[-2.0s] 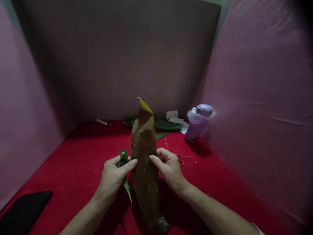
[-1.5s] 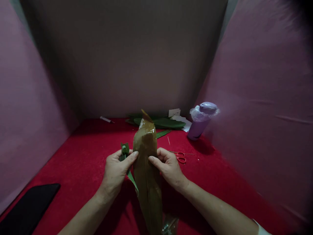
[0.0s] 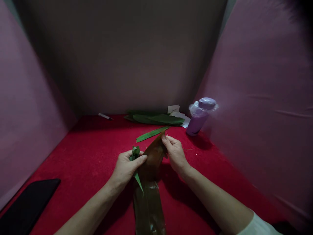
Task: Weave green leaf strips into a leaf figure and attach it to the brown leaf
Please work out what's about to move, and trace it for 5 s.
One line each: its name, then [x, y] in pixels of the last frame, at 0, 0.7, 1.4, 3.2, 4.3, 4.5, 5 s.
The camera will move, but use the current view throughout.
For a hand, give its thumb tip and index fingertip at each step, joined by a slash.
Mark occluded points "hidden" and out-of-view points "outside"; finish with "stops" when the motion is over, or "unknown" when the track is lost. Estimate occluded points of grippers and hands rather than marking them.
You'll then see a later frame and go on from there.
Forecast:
large brown leaf: [148, 188] [147, 190] [143, 175] [136, 155] [138, 183] [137, 185] [134, 180]
woven green leaf figure: [135, 155] [129, 153] [127, 151] [121, 148] [122, 147] [120, 147] [117, 145]
left hand: [148, 156]/[146, 155] [143, 152]/[140, 151] [140, 152]/[138, 151] [134, 147]/[132, 149] [134, 148]/[131, 148] [134, 147]/[130, 148] [130, 147]/[127, 146]
right hand: [164, 135]/[164, 147] [151, 148]/[152, 150] [167, 125]/[159, 132] [171, 111]/[173, 110] [159, 140]/[156, 147] [168, 137]/[155, 148] [174, 141]/[158, 151]

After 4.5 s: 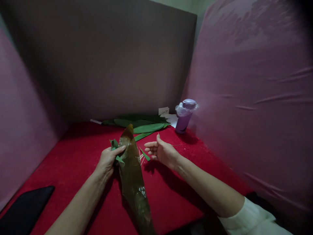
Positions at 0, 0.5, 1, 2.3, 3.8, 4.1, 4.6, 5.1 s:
woven green leaf figure: [115, 148] [112, 146] [113, 146] [112, 153] [129, 151] stops
left hand: [128, 147]/[124, 148] [124, 147]/[121, 147] [125, 148]/[121, 148] [114, 133]/[115, 148] [135, 148]/[136, 148] [134, 146]/[135, 151] stops
right hand: [158, 135]/[147, 146] [163, 138]/[150, 149] [163, 140]/[149, 150] [158, 139]/[143, 152] [141, 150]/[144, 157] [140, 153]/[142, 159] [140, 157]/[142, 163] [141, 157]/[143, 163]

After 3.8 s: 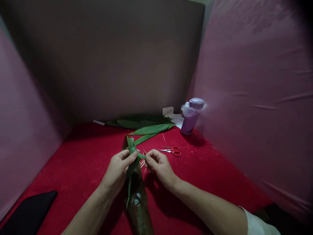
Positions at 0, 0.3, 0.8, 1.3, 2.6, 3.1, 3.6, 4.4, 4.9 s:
woven green leaf figure: [133, 155] [134, 154] [132, 152] [132, 153] [139, 154] stops
left hand: [139, 153]/[140, 152] [138, 151]/[139, 155] [139, 152]/[139, 157] [137, 152]/[137, 156] [144, 159]/[143, 156] [145, 159]/[142, 156] [144, 156]/[145, 158] [143, 155]/[142, 158] [142, 154]/[141, 157]
right hand: [146, 155]/[149, 161] [145, 157]/[147, 164] [145, 161]/[147, 168] [146, 161]/[148, 168] [146, 157]/[150, 163] [147, 158]/[148, 161] [146, 159]/[143, 160] stops

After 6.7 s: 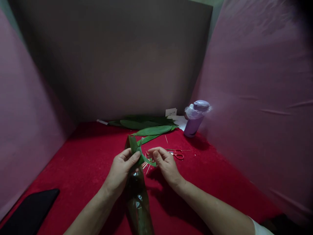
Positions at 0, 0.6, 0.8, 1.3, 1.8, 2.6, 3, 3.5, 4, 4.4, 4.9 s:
woven green leaf figure: [137, 153] [139, 158] [139, 158] [141, 156] [141, 156] [141, 157] [138, 157] [149, 161] [151, 159] [152, 162] [151, 163]
left hand: [141, 153]/[141, 154] [141, 154]/[142, 157] [141, 153]/[142, 156] [144, 157]/[145, 158] [144, 158]/[144, 157] [145, 157]/[144, 159] [143, 158]/[140, 155] [152, 166]/[147, 156] [151, 165]/[145, 160] [154, 168]/[148, 164] [152, 167]/[143, 161]
right hand: [154, 151]/[150, 155] [147, 160]/[150, 164] [147, 160]/[150, 164] [148, 159]/[151, 164] [147, 159]/[148, 162] [147, 161]/[150, 163] [151, 154]/[149, 157] [141, 152]/[146, 154] [147, 144]/[151, 148] [149, 146]/[151, 149] [151, 148]/[151, 149]

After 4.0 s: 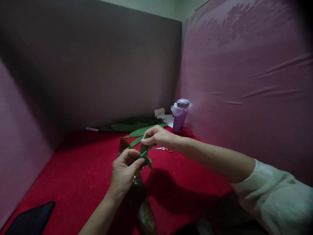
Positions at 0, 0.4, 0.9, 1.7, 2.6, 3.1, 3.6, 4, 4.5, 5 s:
left hand: [145, 159]/[139, 156] [148, 161]/[143, 159] [146, 160]/[138, 156] [145, 157]/[140, 151] [144, 160]/[143, 153] [144, 161]/[142, 155] [143, 160]/[141, 152] [141, 157]/[139, 151] stops
right hand: [140, 142]/[144, 145] [141, 142]/[144, 145] [144, 144]/[144, 145] [150, 147]/[149, 143] [148, 144]/[146, 146] [147, 146]/[145, 148] [144, 148]/[144, 146] [144, 150]/[145, 148] [145, 157]/[146, 157] [150, 151]/[144, 154]

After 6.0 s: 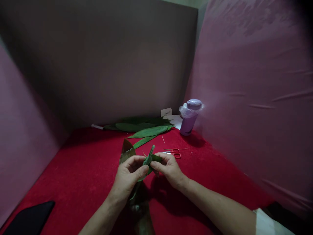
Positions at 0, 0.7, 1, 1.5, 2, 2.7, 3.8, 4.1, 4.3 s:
woven green leaf figure: [150, 162] [146, 166] [144, 168] [142, 168] [144, 164] [143, 161] [136, 157] [134, 156] [119, 141]
left hand: [149, 167]/[147, 163] [145, 163]/[143, 164] [143, 162]/[140, 164] [140, 160]/[138, 163] [144, 160]/[142, 157] [141, 160]/[140, 158] [135, 157]/[131, 154] [131, 155]/[130, 155] [117, 140]/[115, 141]
right hand: [151, 164]/[152, 167] [148, 170]/[146, 166] [147, 173]/[144, 168] [144, 174]/[145, 175] [147, 168]/[148, 170] [147, 168]/[146, 171] [137, 171]/[139, 170] [138, 170]/[141, 170] [147, 162]/[145, 167]

